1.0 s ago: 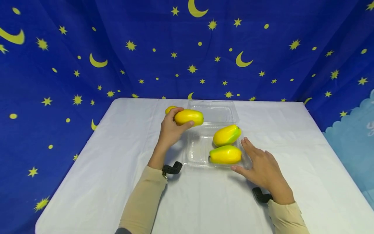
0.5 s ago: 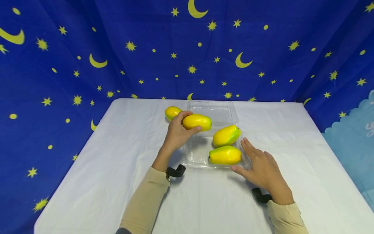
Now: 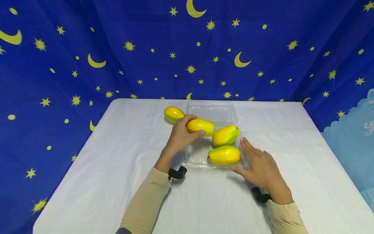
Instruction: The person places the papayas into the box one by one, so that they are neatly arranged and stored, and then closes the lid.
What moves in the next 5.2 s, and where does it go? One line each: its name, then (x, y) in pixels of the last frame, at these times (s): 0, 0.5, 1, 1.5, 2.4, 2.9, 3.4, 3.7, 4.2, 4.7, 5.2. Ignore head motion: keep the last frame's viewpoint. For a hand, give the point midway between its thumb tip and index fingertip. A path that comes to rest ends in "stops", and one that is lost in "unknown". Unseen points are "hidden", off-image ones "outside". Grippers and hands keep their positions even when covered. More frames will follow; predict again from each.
yellow-green papaya: (201, 127) (202, 129) (202, 131) (202, 133) (202, 137) stops
left hand: (199, 125) (201, 127) (201, 130) (200, 132) (200, 132) (199, 129) (195, 123) (191, 118) (182, 113) (176, 107) (178, 108)

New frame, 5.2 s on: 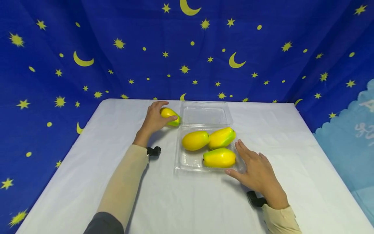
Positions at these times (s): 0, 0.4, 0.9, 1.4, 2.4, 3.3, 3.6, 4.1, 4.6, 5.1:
yellow-green papaya: (170, 116) (171, 116) (171, 117) (171, 118) (165, 116) (172, 117) (175, 118) (179, 119) (183, 122) (190, 129)
left hand: (171, 109) (173, 113) (174, 116) (174, 118) (165, 116) (172, 116) (175, 118) (178, 117) (181, 121) (189, 127)

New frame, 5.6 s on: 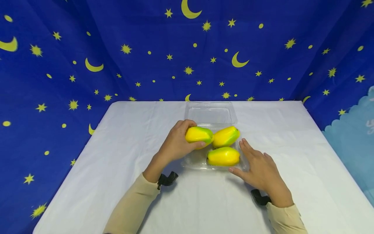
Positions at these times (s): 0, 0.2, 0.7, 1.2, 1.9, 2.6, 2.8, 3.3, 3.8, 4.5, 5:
yellow-green papaya: (199, 135) (200, 136) (202, 145) (204, 149) (203, 150) (203, 149) (202, 149) (202, 149) (199, 152) stops
left hand: (199, 135) (201, 138) (203, 145) (205, 149) (203, 151) (203, 150) (203, 149) (203, 147) (193, 135) (181, 106) (184, 110)

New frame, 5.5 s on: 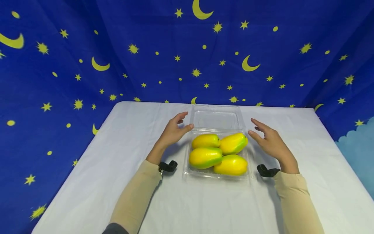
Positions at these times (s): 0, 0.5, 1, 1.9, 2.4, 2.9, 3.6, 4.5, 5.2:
clear plastic clamshell box lid: (217, 119) (217, 119) (218, 118) (219, 110) (220, 108) (222, 109) (223, 111) (223, 121) (222, 132)
left hand: (189, 119) (192, 124) (192, 124) (191, 119) (190, 115) (189, 113) (187, 113) (187, 128) (184, 141)
right hand: (249, 125) (245, 129) (243, 129) (246, 123) (249, 120) (254, 117) (259, 113) (259, 127) (259, 141)

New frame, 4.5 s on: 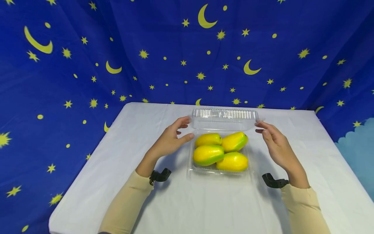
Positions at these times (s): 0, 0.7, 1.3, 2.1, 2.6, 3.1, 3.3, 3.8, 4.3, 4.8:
clear plastic clamshell box lid: (224, 119) (223, 129) (223, 138) (222, 144) (221, 145) (221, 145) stops
left hand: (191, 126) (189, 137) (188, 150) (188, 155) stops
right hand: (259, 126) (258, 138) (257, 148) (254, 156) (253, 157) (249, 161) stops

